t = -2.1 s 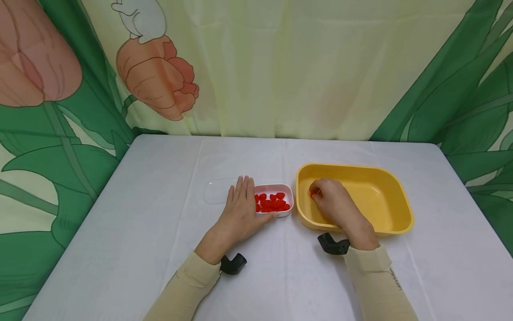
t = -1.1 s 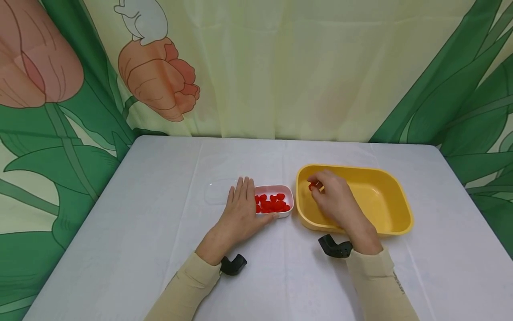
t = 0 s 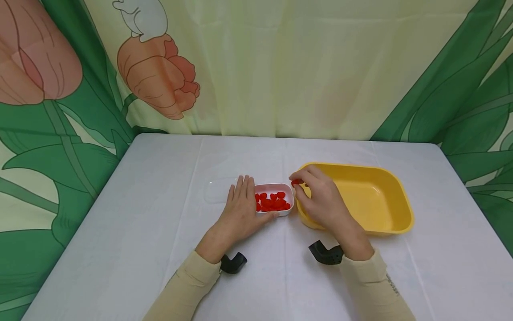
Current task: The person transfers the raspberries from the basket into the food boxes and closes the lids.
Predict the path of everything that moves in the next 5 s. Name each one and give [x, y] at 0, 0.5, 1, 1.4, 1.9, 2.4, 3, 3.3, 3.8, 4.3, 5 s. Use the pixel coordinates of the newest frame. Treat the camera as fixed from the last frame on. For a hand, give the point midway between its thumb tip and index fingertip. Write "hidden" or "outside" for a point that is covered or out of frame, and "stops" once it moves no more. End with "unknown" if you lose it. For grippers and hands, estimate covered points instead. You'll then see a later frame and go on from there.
red raspberry: [295, 183] [279, 190] [273, 195] hidden hidden hidden hidden hidden hidden hidden hidden
left hand: [267, 196] [267, 196] [266, 196] [266, 196] [267, 197] [262, 190] [239, 183] [225, 184] [210, 181] [206, 184] [202, 182]
right hand: [294, 185] [279, 193] [274, 195] [272, 194] [279, 190] [277, 186] [265, 185] [258, 183] [248, 174] [243, 178] [240, 176]

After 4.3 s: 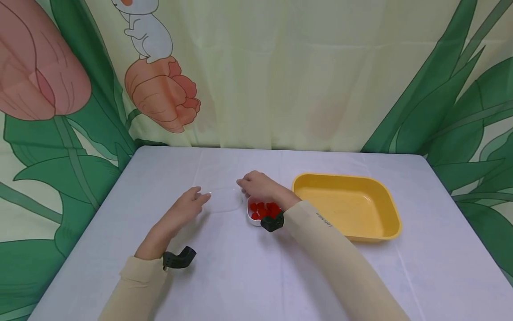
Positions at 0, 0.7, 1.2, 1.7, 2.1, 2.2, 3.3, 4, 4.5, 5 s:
clear plastic lid: [221, 199] [221, 199] [222, 194] [229, 183] [236, 178] [239, 178] [257, 185] [262, 195] [268, 202] [267, 203]
left hand: [206, 192] [201, 191] [201, 185] [211, 180] [219, 180] [222, 180] [239, 184] [244, 197] [249, 210] [251, 214]
right hand: [240, 187] [238, 185] [243, 176] [250, 168] [257, 167] [258, 167] [278, 179] [285, 197] [285, 208] [285, 211]

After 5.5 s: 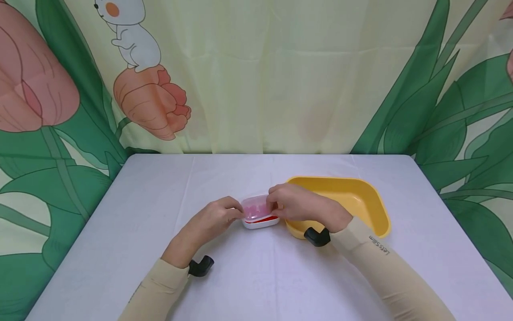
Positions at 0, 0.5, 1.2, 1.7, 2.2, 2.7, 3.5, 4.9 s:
clear plastic lid: [259, 209] [259, 209] [258, 209] [258, 208] [259, 209] [258, 209] [258, 209] [246, 207]
small white food box: [261, 215] [261, 215] [261, 215] [261, 215] [260, 215] [259, 216] [259, 215] [247, 214]
right hand: [274, 216] [270, 209] [266, 210] [265, 210] [265, 212] [265, 213] [264, 213] [249, 215]

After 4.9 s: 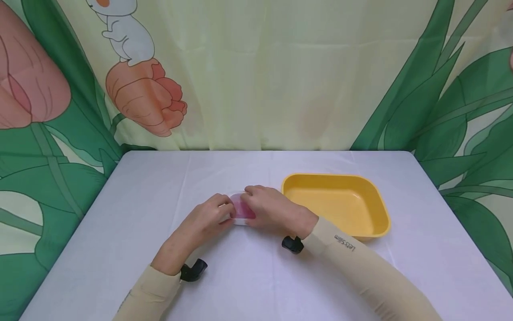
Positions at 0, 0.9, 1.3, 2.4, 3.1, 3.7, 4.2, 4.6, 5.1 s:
left hand: [234, 219] [234, 209] [231, 198] [234, 192] [235, 195] [239, 203] [240, 211] stops
right hand: [247, 213] [251, 204] [256, 195] [259, 193] [258, 200] [255, 213] [258, 209] stops

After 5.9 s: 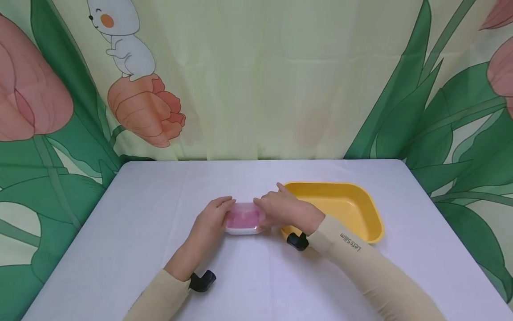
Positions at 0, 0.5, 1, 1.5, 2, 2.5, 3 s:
left hand: [234, 210] [229, 220] [229, 221] [233, 219] [236, 233] [239, 232] unknown
right hand: [260, 219] [258, 219] [259, 220] [260, 231] [263, 229] [268, 231] unknown

